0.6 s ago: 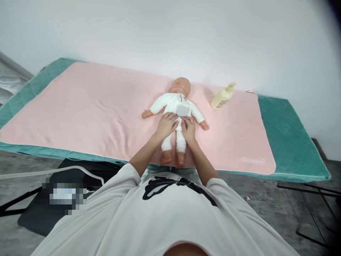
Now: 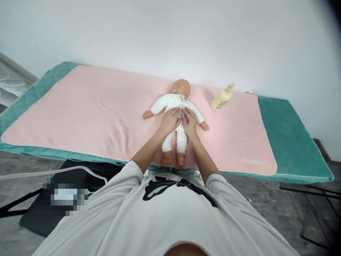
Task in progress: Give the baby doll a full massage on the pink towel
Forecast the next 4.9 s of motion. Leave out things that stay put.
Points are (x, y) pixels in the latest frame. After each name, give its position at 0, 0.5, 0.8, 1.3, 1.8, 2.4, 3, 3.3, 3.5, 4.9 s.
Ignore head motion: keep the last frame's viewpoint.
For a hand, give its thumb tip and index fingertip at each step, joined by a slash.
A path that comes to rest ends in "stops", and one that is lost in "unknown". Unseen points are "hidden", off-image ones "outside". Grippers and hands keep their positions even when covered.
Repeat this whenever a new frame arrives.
left hand: (180, 118)/(181, 110) (180, 117)/(182, 109) (180, 114)/(182, 106) (180, 115)/(182, 107) (181, 111)/(182, 105) (180, 108)/(182, 101) (180, 110)/(183, 103) (180, 114)/(182, 108) (177, 120)/(180, 118) (178, 126)/(180, 122)
right hand: (183, 115)/(182, 110) (183, 114)/(182, 107) (183, 111)/(181, 105) (182, 110)/(180, 106) (182, 108)/(180, 104) (182, 106)/(180, 101) (182, 107)/(181, 102) (186, 113)/(186, 107) (188, 123)/(185, 118) (183, 127)/(179, 123)

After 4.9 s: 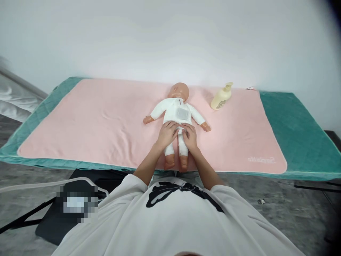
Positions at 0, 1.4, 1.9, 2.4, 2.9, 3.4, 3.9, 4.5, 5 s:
left hand: (178, 129)/(181, 125) (179, 123)/(181, 115) (180, 123)/(180, 114) (179, 117)/(182, 109) (178, 116)/(181, 108) (179, 112)/(181, 106) (180, 110)/(181, 104) (180, 110)/(181, 105) (180, 126)/(180, 125)
right hand: (183, 130)/(179, 126) (185, 118)/(182, 114) (183, 117)/(180, 113) (183, 111)/(180, 108) (184, 111)/(181, 108) (182, 108)/(180, 106) (182, 106)/(179, 104) (181, 106)/(179, 104) (187, 126)/(182, 124)

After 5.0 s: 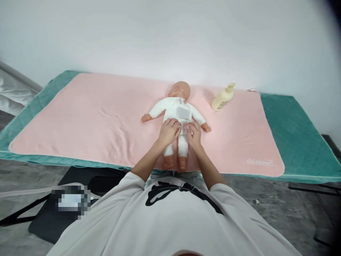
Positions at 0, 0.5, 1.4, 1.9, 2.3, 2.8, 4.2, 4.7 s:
left hand: (180, 126)/(180, 125) (179, 132)/(180, 130) (179, 130)/(179, 128) (177, 128)/(178, 124) (178, 129)/(179, 124) (178, 126)/(179, 121) (178, 118)/(180, 112) (178, 115)/(180, 109)
right hand: (188, 127)/(183, 124) (184, 131)/(179, 130) (184, 128)/(179, 127) (183, 125)/(178, 123) (183, 125)/(178, 124) (182, 124)/(178, 121) (181, 116)/(178, 111) (180, 113)/(178, 109)

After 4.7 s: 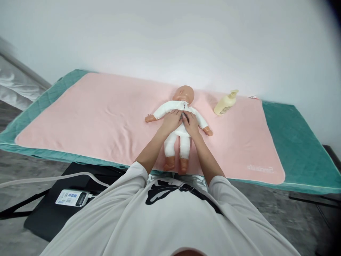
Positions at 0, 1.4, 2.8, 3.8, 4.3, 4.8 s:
left hand: (181, 118)/(183, 112) (181, 113)/(183, 109) (178, 132)/(183, 131) (180, 127)/(182, 125) (180, 123)/(184, 120) (181, 122)/(184, 118)
right hand: (183, 115)/(181, 111) (184, 113)/(184, 108) (187, 134)/(182, 130) (186, 127)/(182, 125) (187, 123)/(184, 119) (185, 122)/(183, 115)

